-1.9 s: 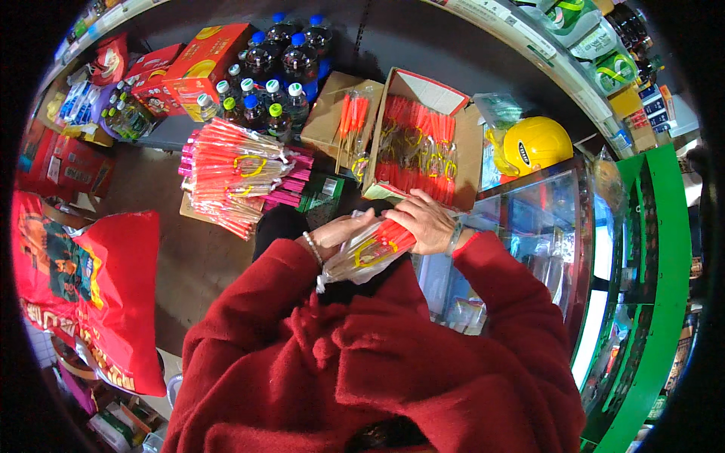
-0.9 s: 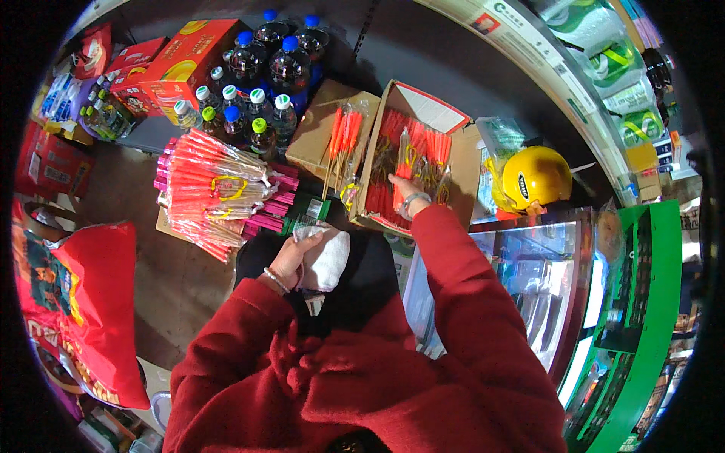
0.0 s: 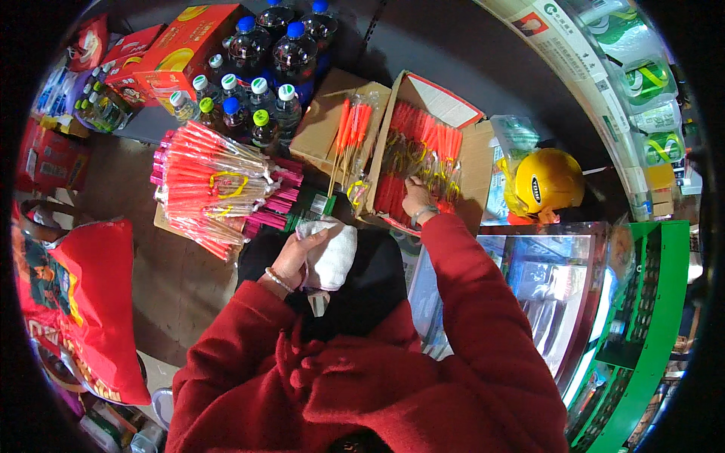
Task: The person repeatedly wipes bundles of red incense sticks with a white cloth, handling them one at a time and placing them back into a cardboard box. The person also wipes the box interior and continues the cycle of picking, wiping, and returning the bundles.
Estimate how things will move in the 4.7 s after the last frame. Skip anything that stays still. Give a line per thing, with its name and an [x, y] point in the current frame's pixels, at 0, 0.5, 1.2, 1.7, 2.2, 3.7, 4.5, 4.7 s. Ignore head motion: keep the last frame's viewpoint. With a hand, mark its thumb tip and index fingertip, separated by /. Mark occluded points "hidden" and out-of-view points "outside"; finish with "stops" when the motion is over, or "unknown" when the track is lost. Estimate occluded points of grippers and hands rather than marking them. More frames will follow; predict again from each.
white cloth: [330, 255] [328, 257] [307, 232] [284, 257] [283, 251] [196, 249] [221, 290] [192, 281]
wrapped bundle of red incense sticks: [219, 179] [219, 179] [219, 179] [212, 173] [212, 172] [206, 251] [270, 328] [284, 316]
left hand: [326, 232]/[336, 227] [325, 233]/[336, 228] [297, 219]/[306, 211] [279, 247]/[285, 233] [275, 242]/[289, 223] [171, 256]/[188, 217] [209, 285]/[211, 255] [221, 296]/[196, 259]
right hand: [406, 196]/[406, 181] [399, 203]/[400, 202] [351, 197]/[347, 183] [274, 166]/[274, 150] [262, 158]/[266, 147] [284, 250]/[286, 254] [297, 327]/[282, 309] [304, 321]/[303, 317]

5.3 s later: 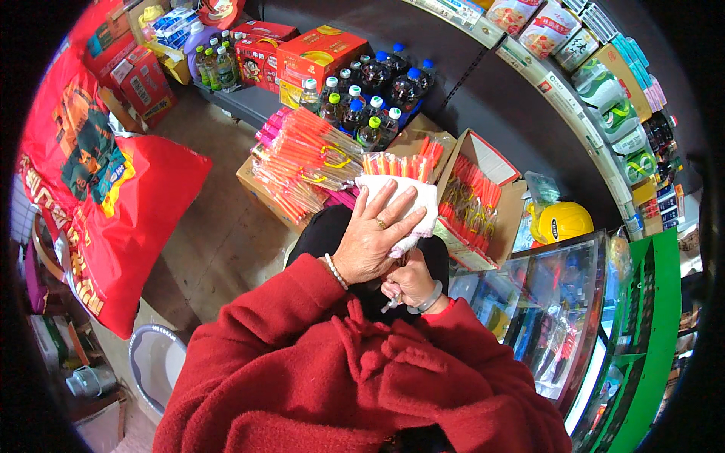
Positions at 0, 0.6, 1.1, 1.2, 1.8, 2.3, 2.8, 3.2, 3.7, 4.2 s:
white cloth: [406, 206] [340, 185] [350, 219] [353, 220] [365, 240] [354, 236] [345, 166] [406, 213] [372, 210] [360, 202]
wrapped bundle of red incense sticks: [399, 198] [394, 209] [383, 211] [387, 207] [366, 198] [376, 206] [397, 197] [403, 188] [422, 189] [398, 195]
left hand: [405, 247]/[423, 210] [308, 168]/[350, 156] [319, 181]/[371, 174] [323, 182]/[373, 176] [373, 202]/[376, 184] [365, 199]/[369, 181] [359, 184]/[356, 160] [396, 242]/[418, 214] [366, 217]/[375, 195] [361, 189]/[380, 179]
right hand: [383, 271]/[383, 258] [387, 260]/[370, 241] [385, 255]/[365, 256] [388, 252]/[371, 254] [385, 250]/[405, 213] [392, 261]/[371, 255] [398, 247]/[391, 245] [394, 255]/[394, 247] [415, 241]/[414, 234] [394, 250]/[390, 251]

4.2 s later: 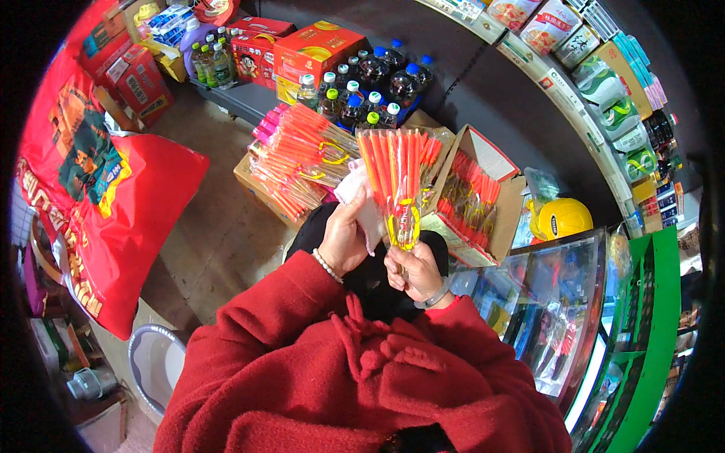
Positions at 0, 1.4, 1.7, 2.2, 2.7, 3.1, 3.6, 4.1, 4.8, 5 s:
white cloth: [359, 199] [382, 232] [370, 212] [371, 219] [408, 215] [393, 214] [321, 187] [391, 226] [368, 214] [373, 218]
wrapped bundle of red incense sticks: [398, 193] [387, 270] [418, 205] [391, 205] [390, 200] [406, 216] [423, 235] [419, 237] [403, 214] [408, 210]
left hand: [361, 186]/[380, 175] [391, 251]/[406, 243] [351, 190]/[376, 186] [356, 194]/[383, 190] [389, 228]/[407, 208] [385, 231]/[401, 215] [323, 184]/[325, 176] [415, 245]/[422, 224] [399, 227]/[397, 217] [390, 214]/[391, 208]
right hand: [394, 247]/[389, 249] [425, 256]/[404, 223] [435, 232]/[443, 204] [418, 235]/[423, 196] [430, 236]/[435, 214] [436, 237]/[440, 214] [463, 231]/[455, 213] [427, 215]/[407, 207] [398, 255]/[394, 252] [403, 248]/[400, 253]

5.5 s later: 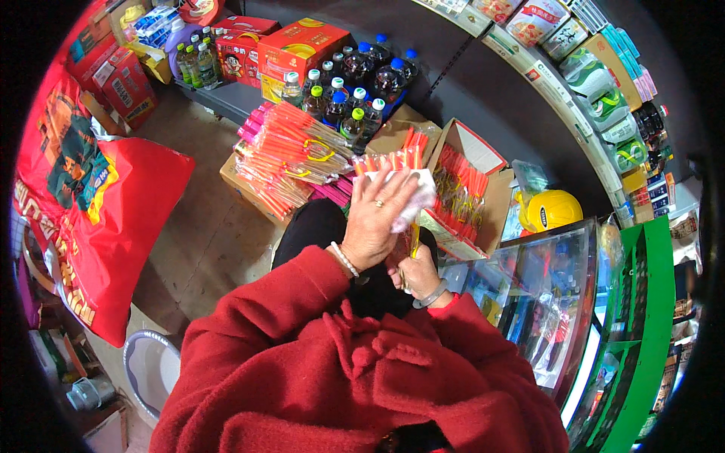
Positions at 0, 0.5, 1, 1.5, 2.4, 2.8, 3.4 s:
white cloth: [408, 196] [402, 209] [339, 164] [350, 201] [339, 213] [353, 213] [366, 217]
wrapped bundle of red incense sticks: [399, 204] [396, 197] [405, 204] [388, 211] [373, 216] [382, 213] [393, 207]
left hand: [401, 217]/[415, 182] [398, 238]/[417, 210] [341, 176]/[341, 153] [377, 203]/[383, 184] [367, 213]/[366, 197] [378, 215]/[379, 201] [351, 189]/[373, 192]
right hand: [391, 247]/[390, 256] [393, 255]/[391, 255] [395, 245]/[396, 252] [383, 251]/[377, 253] [385, 264]/[376, 268] [392, 259]/[383, 263] [406, 250]/[399, 257]

